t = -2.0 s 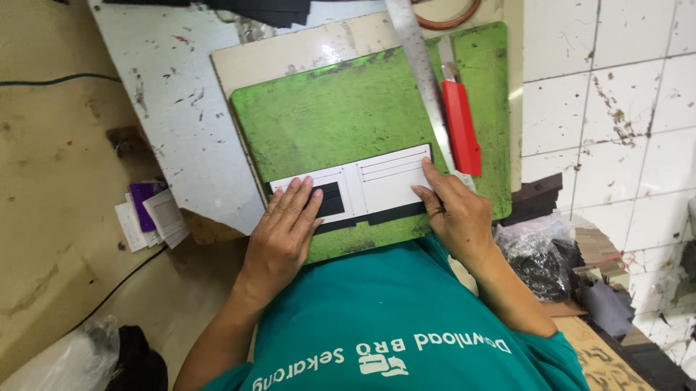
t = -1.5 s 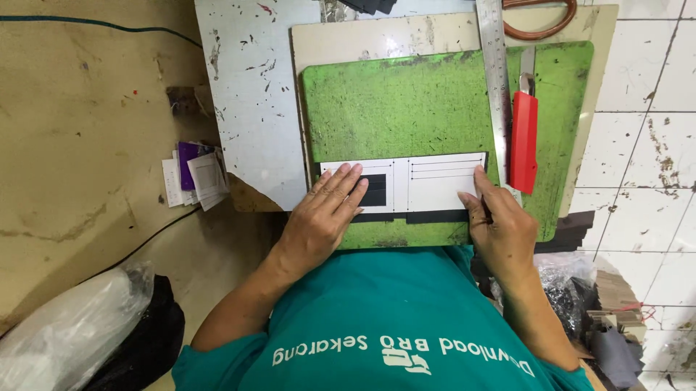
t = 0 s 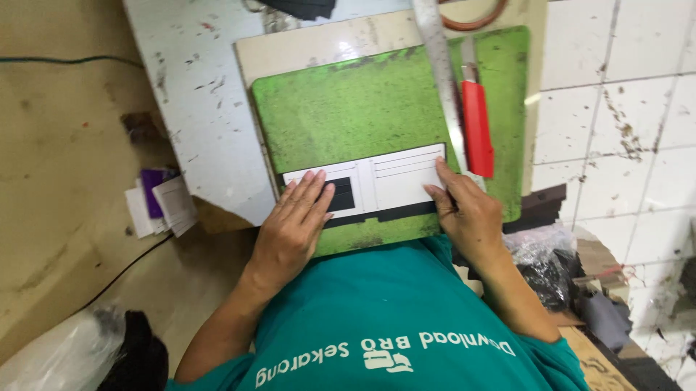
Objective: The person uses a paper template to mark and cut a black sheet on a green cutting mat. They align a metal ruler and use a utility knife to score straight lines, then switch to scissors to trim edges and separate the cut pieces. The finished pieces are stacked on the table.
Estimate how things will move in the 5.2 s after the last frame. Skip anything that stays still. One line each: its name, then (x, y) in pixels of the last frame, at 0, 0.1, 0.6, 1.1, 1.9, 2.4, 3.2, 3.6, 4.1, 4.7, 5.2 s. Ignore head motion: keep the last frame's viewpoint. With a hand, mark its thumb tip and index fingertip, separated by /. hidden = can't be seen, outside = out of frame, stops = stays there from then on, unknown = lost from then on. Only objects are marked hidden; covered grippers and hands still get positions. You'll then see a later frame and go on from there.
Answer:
white paper template: (365, 186) (365, 186) (366, 186) (366, 188) (366, 191) (365, 187) (366, 190) (346, 205) (335, 209) (360, 188) (358, 188)
black wallet sheet: (368, 201) (368, 202) (369, 202) (369, 203) (369, 207) (369, 202) (368, 204) (348, 218) (337, 222) (361, 202) (361, 202)
thin gold marking pen: hidden hidden hidden (446, 214) hidden hidden (366, 220) (282, 237) (277, 233) (261, 212) (258, 197)
left hand: (333, 213)/(336, 187) (334, 214)/(338, 187) (334, 213)/(337, 186) (333, 215)/(338, 190) (333, 218)/(337, 192) (368, 214)/(369, 182) (395, 242)/(372, 183) (392, 260)/(340, 195) (378, 268)/(338, 201) (387, 249)/(367, 194) (386, 250)/(369, 193)
right hand: (425, 185)/(432, 163) (426, 186)/(432, 163) (428, 186)/(435, 163) (427, 189)/(435, 165) (425, 192)/(433, 167) (426, 193)/(431, 164) (376, 227)/(365, 216) (278, 241)/(281, 235) (270, 235)/(274, 231) (250, 212)/(257, 207) (248, 198)/(255, 193)

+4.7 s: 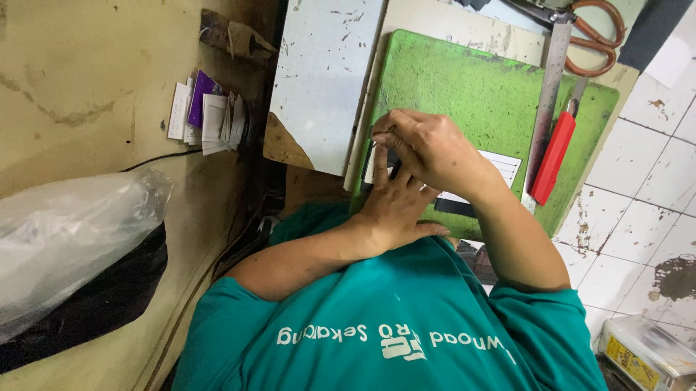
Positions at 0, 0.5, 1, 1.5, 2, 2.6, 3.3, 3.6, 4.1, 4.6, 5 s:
thin gold marking pen: (383, 141) (389, 126) (467, 168) (530, 203) (510, 204) hidden hidden hidden hidden hidden (475, 208)
left hand: (446, 232)/(447, 175) (445, 232)/(452, 173) (447, 237)/(462, 165) (416, 203)/(462, 170) (431, 182)/(445, 176) (426, 174)/(439, 177) (425, 173)/(431, 171) (423, 173)/(432, 171) (426, 174)/(428, 172) (427, 178)/(429, 175) (435, 182)/(441, 173)
right hand: (376, 136)/(379, 136) (382, 121)/(386, 122) (528, 150)/(499, 159) (563, 191)/(531, 199) (554, 192)/(522, 196) (460, 228)/(450, 220) (374, 231)/(362, 212) (371, 231)/(360, 213) (401, 216)/(392, 209) (439, 209)/(433, 206) (483, 214)/(473, 211)

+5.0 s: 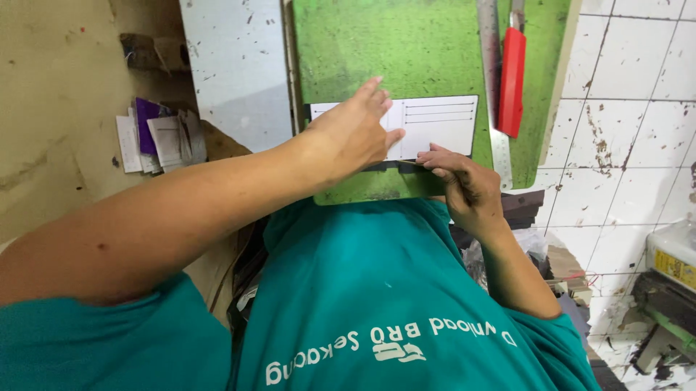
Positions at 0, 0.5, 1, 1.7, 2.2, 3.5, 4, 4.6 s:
thin gold marking pen: (424, 162) (453, 166) (470, 165) (475, 164) (505, 161) (527, 156) (525, 116) (519, 132)
left hand: (380, 145)/(388, 134) (362, 152)/(405, 143) (386, 156)/(414, 143) (413, 144)/(439, 136) (405, 143)/(441, 142) (403, 142)/(455, 144) (412, 144)/(458, 145) (413, 140)/(461, 144)
right hand: (434, 166)/(424, 166) (457, 164)/(449, 164) (473, 161)/(463, 163) (475, 158)/(465, 158) (503, 158)/(494, 155) (525, 151)/(524, 146) (518, 117)/(517, 110) (507, 125)/(505, 118)

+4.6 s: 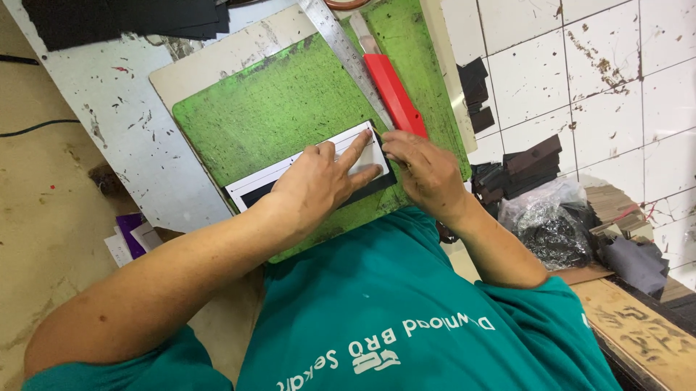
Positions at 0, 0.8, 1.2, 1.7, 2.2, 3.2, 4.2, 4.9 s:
white paper template: (309, 179) (307, 177) (308, 176) (310, 173) (304, 176) (164, 151) stops
black wallet sheet: (313, 191) (312, 191) (313, 192) (310, 193) (310, 193) (310, 193) (227, 221) (224, 212)
metal ruler: (360, 78) (360, 78) (360, 78) (360, 78) (360, 78) (353, 89) (376, 99) (287, 182)
red utility knife: (390, 85) (390, 85) (390, 85) (390, 85) (390, 85) (384, 79) (440, 150) (359, 239)
thin gold marking pen: (397, 155) (403, 183) (405, 187) (379, 155) (347, 115) (281, 98) stops
left hand: (324, 185)/(374, 169) (327, 185)/(373, 170) (329, 184)/(373, 170) (329, 196)/(352, 164) (314, 204)/(298, 148) (250, 175)/(233, 156) (208, 199)/(209, 198) (272, 187)/(249, 159)
right hand: (385, 151)/(379, 146) (400, 191)/(392, 187) (406, 198)/(396, 195) (422, 192)/(413, 186) (344, 164)/(328, 154) (356, 115)/(363, 80) (418, 178)/(440, 174) (347, 246)/(338, 218)

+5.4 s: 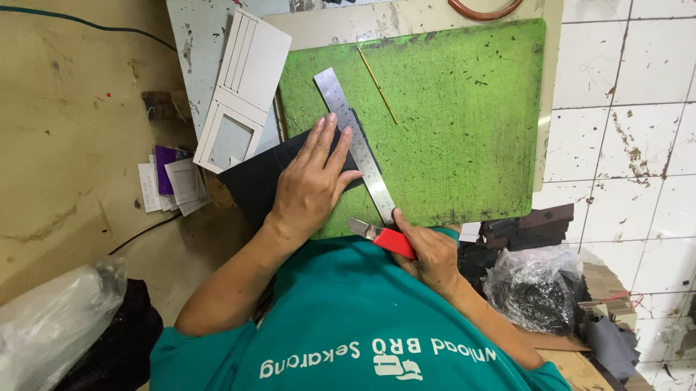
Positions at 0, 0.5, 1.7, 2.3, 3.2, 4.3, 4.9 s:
red utility knife: (396, 242) (394, 242) (390, 240) (389, 239) (412, 172) (399, 208) (373, 136)
left hand: (363, 171)/(352, 131) (368, 171)/(353, 129) (377, 176)/(355, 128) (375, 177)/(353, 128) (375, 181)/(351, 131) (374, 181)/(350, 130) (370, 185)/(350, 134)
right hand: (391, 242)/(392, 215) (392, 240)/(394, 215) (393, 238)/(392, 214) (393, 239)/(393, 213) (414, 202)/(417, 157) (415, 250)/(398, 206) (384, 174)/(372, 124)

